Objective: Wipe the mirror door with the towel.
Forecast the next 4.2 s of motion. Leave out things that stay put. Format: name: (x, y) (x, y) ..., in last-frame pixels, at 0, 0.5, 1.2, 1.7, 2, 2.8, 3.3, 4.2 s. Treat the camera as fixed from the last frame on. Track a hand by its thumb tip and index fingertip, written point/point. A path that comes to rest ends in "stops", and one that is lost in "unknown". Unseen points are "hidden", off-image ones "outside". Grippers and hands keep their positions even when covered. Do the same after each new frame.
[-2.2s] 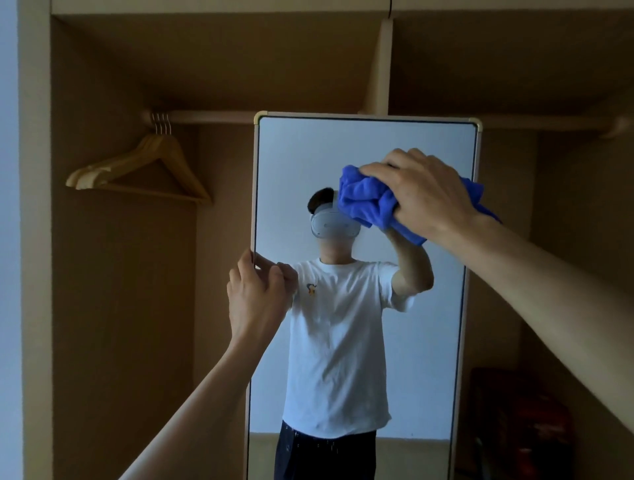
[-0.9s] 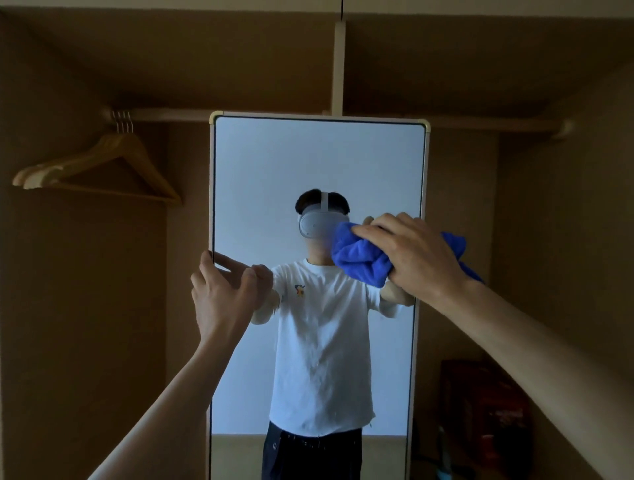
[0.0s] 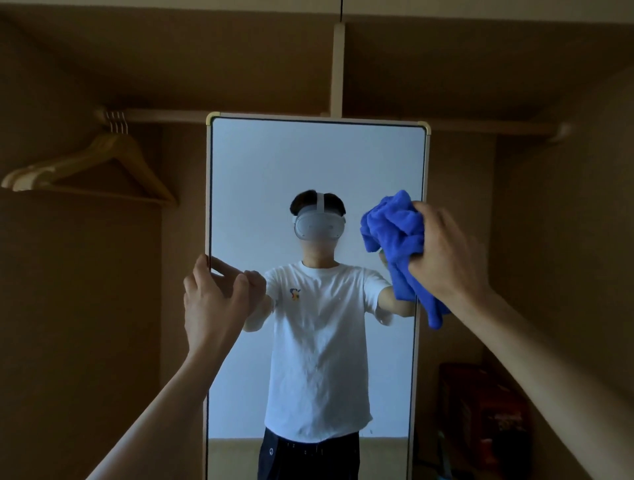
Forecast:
blue towel: (402, 242) (371, 236) (213, 227) (298, 226) (382, 234) (310, 236) (230, 251) (235, 324)
left hand: (240, 274)/(203, 254) (232, 269)/(211, 257) (204, 265)/(216, 267) (224, 271)/(216, 267) (231, 276)/(211, 257) (225, 282)/(210, 259) (189, 305)/(205, 269) (185, 300)/(210, 297)
right hand: (412, 246)/(412, 214) (380, 227)/(396, 196) (230, 244)/(235, 218) (313, 224)/(316, 193) (389, 217)/(403, 206) (320, 231)/(331, 203) (249, 253)/(246, 222) (232, 320)/(220, 303)

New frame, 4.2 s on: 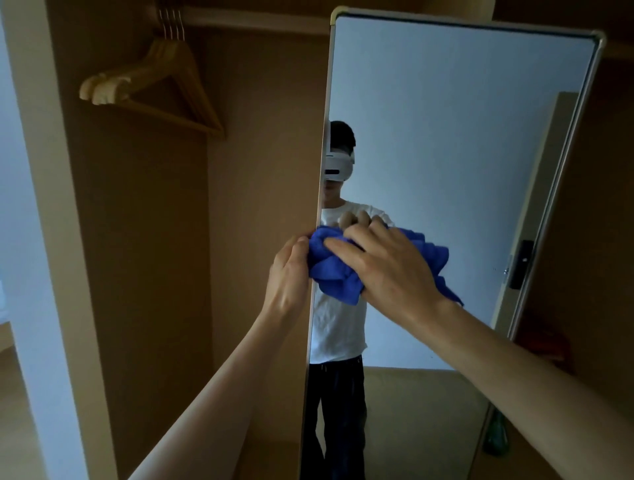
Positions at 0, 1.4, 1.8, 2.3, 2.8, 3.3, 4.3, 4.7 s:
blue towel: (357, 264) (398, 263) (428, 222) (432, 281) (474, 229) (481, 287) (509, 283) (516, 254)
left hand: (300, 238)/(328, 235) (335, 258)/(329, 251) (344, 272)/(310, 245) (352, 291)/(311, 257) (357, 300)/(312, 265) (357, 301)/(309, 269) stops
right hand: (355, 260)/(337, 242) (393, 257)/(381, 244) (429, 222)/(407, 197) (429, 275)/(410, 259) (473, 222)/(453, 205) (470, 283)/(454, 269) (512, 284)/(491, 256) (537, 274)/(531, 227)

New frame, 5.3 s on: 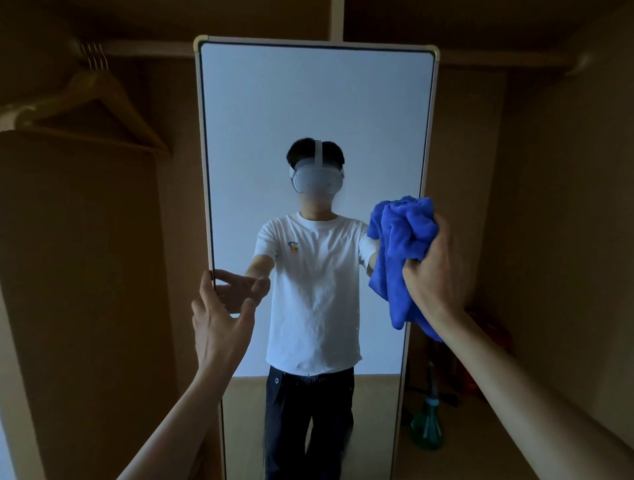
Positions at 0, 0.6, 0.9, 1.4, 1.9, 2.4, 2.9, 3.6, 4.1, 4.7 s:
blue towel: (370, 248) (347, 250) (287, 246) (230, 248) (222, 256) (325, 255) (396, 263) (298, 250) (225, 260) (242, 275)
left hand: (248, 299)/(206, 270) (243, 301)/(212, 270) (231, 307)/(213, 273) (208, 304)/(215, 270) (202, 296)/(215, 278) (219, 288)/(223, 283) (225, 296)/(218, 289) (211, 298)/(221, 286) (205, 299)/(217, 283) (179, 293)/(220, 294)

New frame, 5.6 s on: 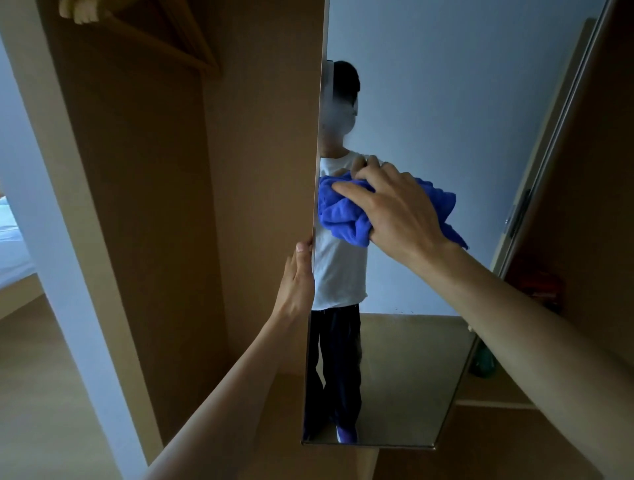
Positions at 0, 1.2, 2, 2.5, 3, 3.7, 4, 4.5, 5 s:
blue towel: (365, 210) (402, 242) (435, 219) (438, 286) (462, 231) (475, 267) (496, 230) (491, 288) (500, 240)
left hand: (300, 240)/(314, 235) (341, 269)/(340, 243) (350, 284)/(309, 251) (351, 285)/(308, 254) (354, 286)/(308, 255) (354, 286)/(307, 257) (354, 287)/(308, 257) (353, 290)/(307, 260) (351, 293)/(309, 261)
right hand: (361, 207)/(345, 183) (392, 235)/(378, 220) (430, 219)/(413, 196) (426, 283)/(406, 270) (455, 227)/(437, 203) (462, 263)/(445, 243) (491, 225)/(478, 203) (487, 287)/(464, 266) (511, 249)/(505, 213)

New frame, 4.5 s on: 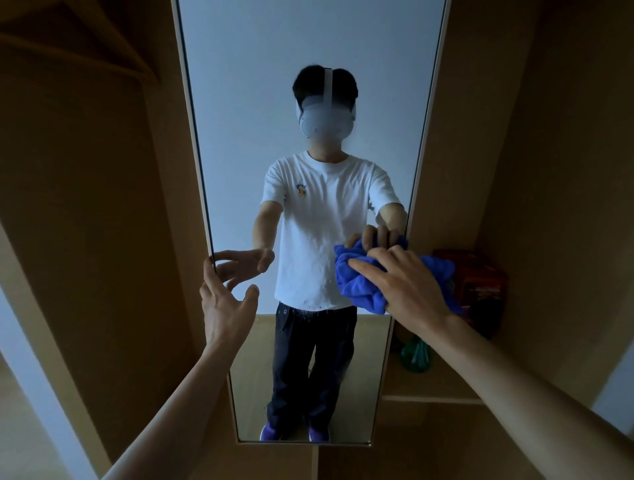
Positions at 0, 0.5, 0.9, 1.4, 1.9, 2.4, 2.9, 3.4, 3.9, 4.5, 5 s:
blue towel: (380, 280) (387, 233) (382, 275) (389, 246) (355, 248) (271, 241) (217, 249) (333, 249) (382, 255) (283, 252) (227, 265)
left hand: (252, 286)/(206, 257) (251, 289)/(207, 259) (248, 291)/(208, 260) (242, 285)/(209, 255) (238, 289)/(213, 256) (216, 276)/(211, 253) (204, 267)/(214, 254) (215, 276)/(218, 267) (218, 278)/(218, 268) (220, 310)/(230, 269) (205, 293)/(218, 267)
right hand: (377, 280)/(356, 259) (399, 242)/(388, 206) (385, 288)/(389, 252) (385, 237)/(397, 221) (352, 246)/(360, 232) (268, 245)/(287, 221) (225, 262)/(237, 224) (327, 243)/(347, 223) (378, 233)/(389, 232) (286, 272)/(301, 232) (243, 279)/(235, 236)

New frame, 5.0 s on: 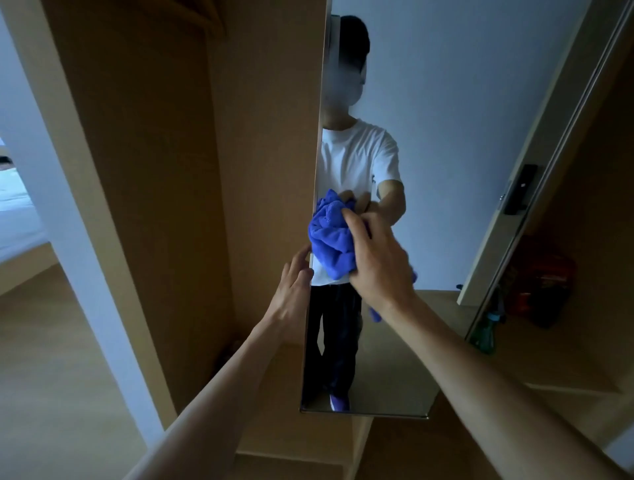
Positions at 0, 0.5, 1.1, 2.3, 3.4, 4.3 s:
blue towel: (336, 240) (354, 259) (348, 299) (350, 325) (391, 326) (428, 299)
left hand: (310, 267)/(315, 242) (301, 256)/(320, 257) (302, 264)/(319, 269) (304, 279)/(313, 273) (329, 315)/(308, 278) (333, 313)/(300, 282)
right hand: (351, 256)/(347, 211) (352, 263)/(338, 230) (334, 299)/(327, 272) (333, 341)/(325, 305) (377, 328)/(359, 303) (414, 306)/(401, 274)

